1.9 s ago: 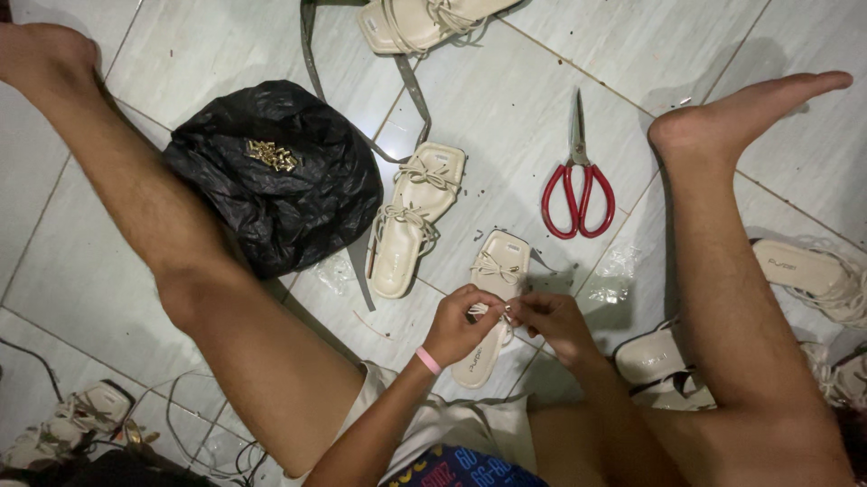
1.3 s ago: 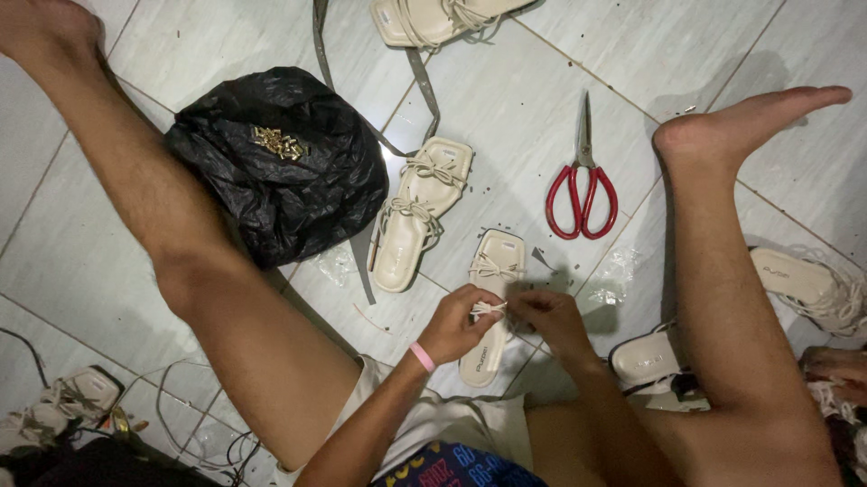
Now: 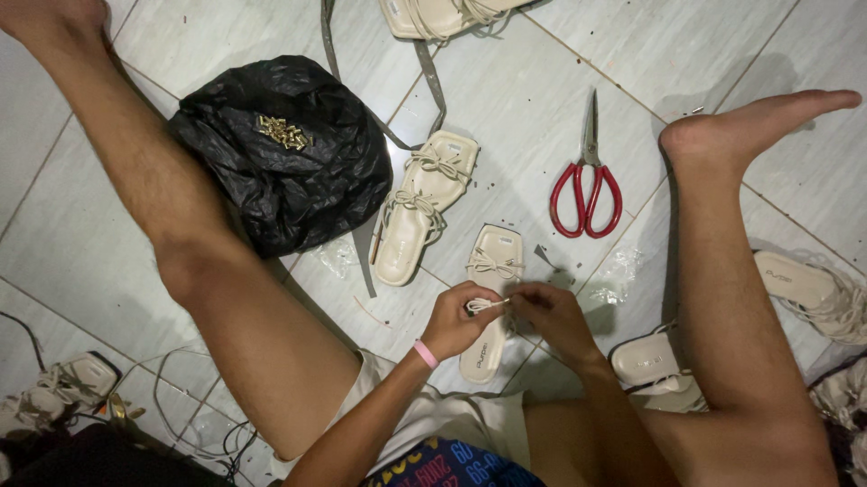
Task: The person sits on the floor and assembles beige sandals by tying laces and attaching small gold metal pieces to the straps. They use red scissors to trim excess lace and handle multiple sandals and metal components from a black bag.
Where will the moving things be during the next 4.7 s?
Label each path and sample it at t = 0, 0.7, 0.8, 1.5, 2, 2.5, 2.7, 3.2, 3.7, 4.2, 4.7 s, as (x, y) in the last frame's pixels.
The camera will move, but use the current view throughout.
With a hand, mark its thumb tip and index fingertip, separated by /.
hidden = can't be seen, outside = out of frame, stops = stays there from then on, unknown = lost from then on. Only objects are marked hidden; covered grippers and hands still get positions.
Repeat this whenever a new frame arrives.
beige lace sandal: (490, 303) (491, 304) (491, 304) (491, 305) (491, 306) (569, 313) (610, 336) (626, 331) stops
beige lace sandal: (421, 207) (421, 207) (421, 207) (421, 207) (421, 207) (421, 207) (427, 199) (436, 230) (442, 277) (445, 285) (461, 313)
left hand: (500, 309)/(499, 301) (496, 307)/(495, 301) (496, 307)/(496, 302) (480, 301)/(480, 283) (370, 387)/(363, 362) (379, 289)/(370, 284) (426, 265)/(391, 233) (449, 288)/(402, 252) (370, 253)/(360, 262) (333, 146)/(326, 135) (323, 179)/(318, 170)
right hand: (516, 300)/(509, 293) (516, 301)/(508, 292) (514, 302)/(508, 293) (512, 311)/(509, 293) (504, 320)/(508, 314) (586, 339)/(591, 335) (617, 346)/(629, 348) (556, 307)/(563, 289) (510, 287)/(515, 266) (468, 293)/(458, 276) (514, 242)/(517, 228)

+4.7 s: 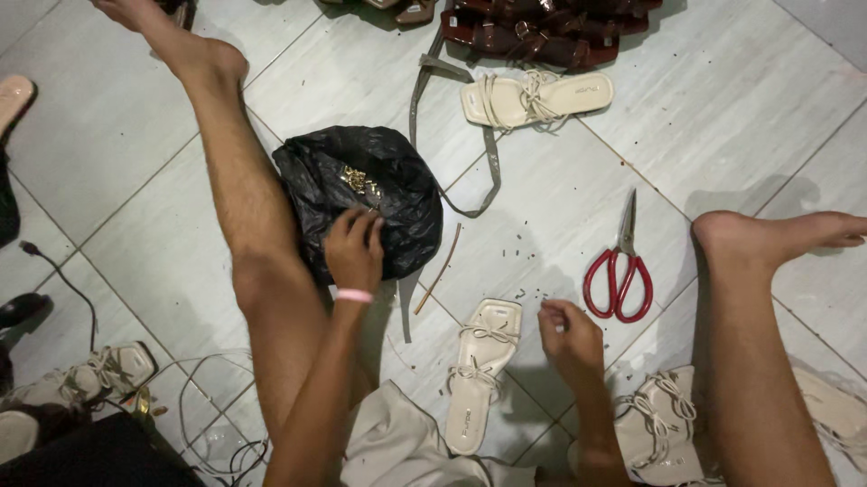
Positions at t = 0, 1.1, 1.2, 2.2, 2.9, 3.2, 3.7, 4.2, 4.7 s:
red-handled scissors: (622, 257) (622, 257) (622, 257) (622, 257) (622, 257) (622, 257) (623, 255) (608, 281) (589, 365)
left hand: (379, 225)/(376, 217) (478, 314)/(477, 308) (477, 317)/(477, 311) (483, 319)/(483, 316) (480, 327)/(481, 319) (471, 352)/(472, 344) (493, 335)/(479, 322) (512, 332)/(512, 327) (523, 330)/(520, 325)
right hand: (542, 314)/(546, 301) (507, 314)/(509, 310) (511, 315)/(512, 311) (528, 307)/(528, 305) (538, 321)/(541, 317) (552, 324)/(558, 313) (604, 290)/(638, 282) (597, 313)/(602, 304) (588, 395)/(601, 362)

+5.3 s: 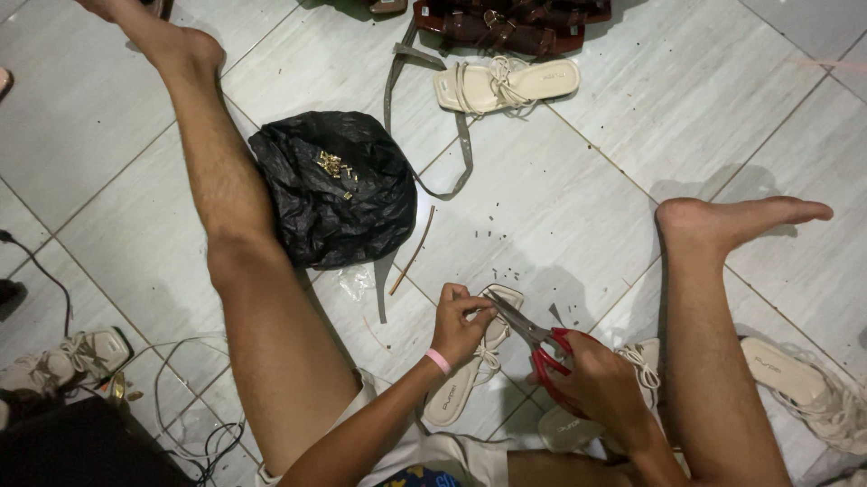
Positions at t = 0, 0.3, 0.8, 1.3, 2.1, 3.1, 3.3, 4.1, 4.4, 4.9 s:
red-handled scissors: (540, 341) (539, 339) (539, 337) (553, 349) (529, 353) (527, 348) (528, 348) (526, 350) (549, 338) (615, 261)
left hand: (495, 312)/(494, 304) (494, 313)/(493, 306) (495, 312)/(493, 304) (495, 316)/(492, 307) (495, 317)/(490, 309) (495, 316)/(491, 309) (496, 317)/(491, 309) (493, 317)/(489, 310) (493, 317)/(490, 307) (457, 316)/(450, 300)
right hand: (532, 370)/(561, 338) (533, 368)/(562, 338) (547, 358)/(560, 345) (555, 363)/(559, 365) (516, 375)/(551, 374) (514, 374)/(550, 373) (512, 373)/(550, 371) (512, 370)/(550, 372) (537, 351)/(560, 359) (589, 290)/(615, 288)

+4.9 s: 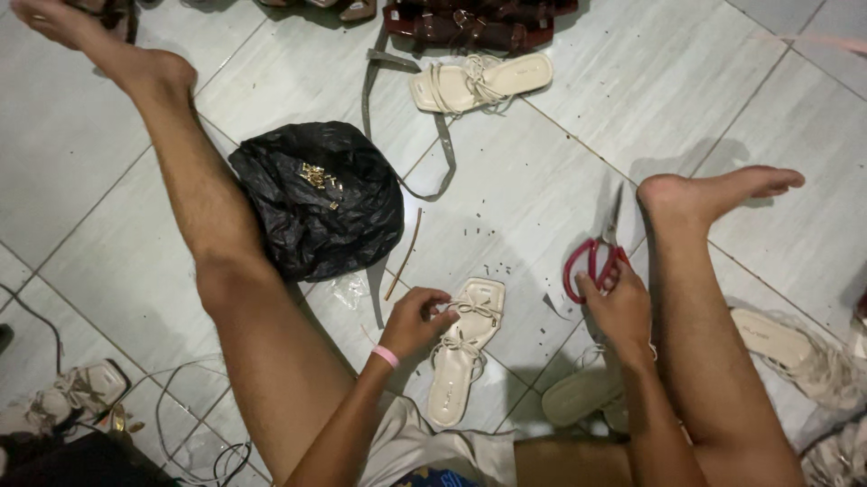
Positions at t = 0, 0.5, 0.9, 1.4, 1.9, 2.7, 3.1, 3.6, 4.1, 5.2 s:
left hand: (453, 314)/(445, 299) (463, 307)/(462, 298) (454, 293)/(451, 285) (472, 298)/(470, 293) (481, 302)/(478, 297) (479, 304)/(475, 299) (478, 305)/(475, 298) (476, 307)/(474, 300) (473, 308)/(470, 303) (471, 313)/(465, 307)
right hand: (580, 276)/(605, 272) (537, 341)/(549, 330) (543, 330)/(552, 328) (536, 302)/(536, 298) (489, 297)/(491, 294) (488, 304)/(492, 300) (487, 304)/(492, 300) (485, 313)/(490, 306) (482, 312)/(488, 304) (476, 319)/(482, 312)

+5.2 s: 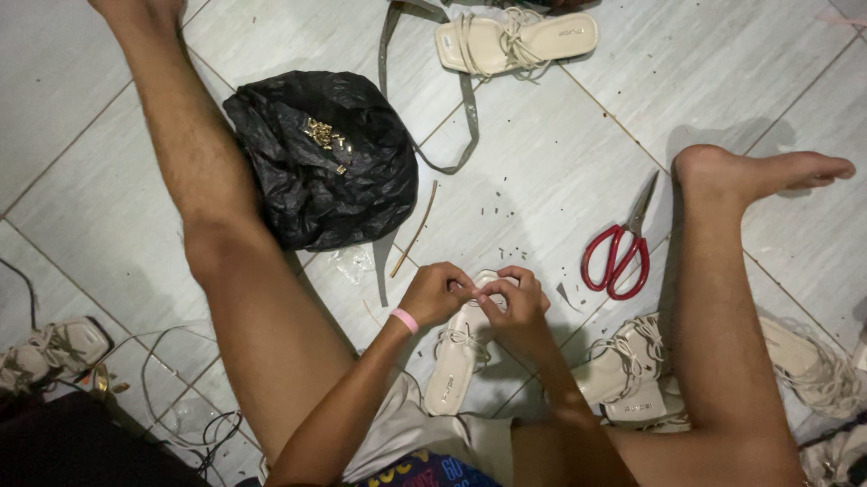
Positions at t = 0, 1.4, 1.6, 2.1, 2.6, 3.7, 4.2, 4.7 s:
beige lace sandal: (461, 342) (434, 344) (427, 348) (491, 325) (471, 348) stops
left hand: (476, 294)/(470, 287) (439, 259)/(440, 252) (434, 252)/(435, 244) (316, 185)/(303, 169) (349, 172)/(346, 161) (416, 278)/(416, 267) (444, 288)/(449, 282) (448, 296)/(451, 297)
right hand: (480, 300)/(486, 293) (429, 313)/(434, 297) (431, 320)/(435, 306) (513, 295)/(519, 289) (473, 311)/(476, 303) stops

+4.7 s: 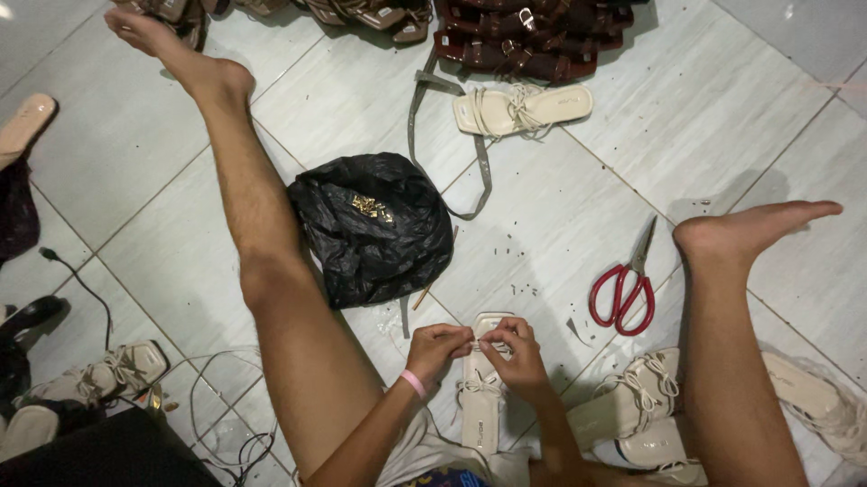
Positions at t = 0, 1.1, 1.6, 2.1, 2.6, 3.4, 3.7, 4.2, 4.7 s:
beige lace sandal: (484, 381) (479, 386) (481, 386) (482, 385) (481, 386) (478, 384) (475, 374) (466, 353) (450, 346)
left hand: (466, 332)/(469, 333) (471, 336)/(470, 338) (474, 336)/(473, 336) (471, 338)/(469, 335) (473, 339)/(473, 336) (468, 334)/(467, 331) (464, 321)/(463, 319) (315, 388)/(315, 364) (282, 289)/(289, 284)
right hand: (484, 346)/(488, 341) (477, 345)/(483, 338) (478, 344)/(484, 336) (481, 347)/(484, 338) (479, 345)/(485, 338) (475, 342)/(480, 336) (471, 329)/(477, 325) (453, 294)/(460, 288) (454, 295)/(459, 291)

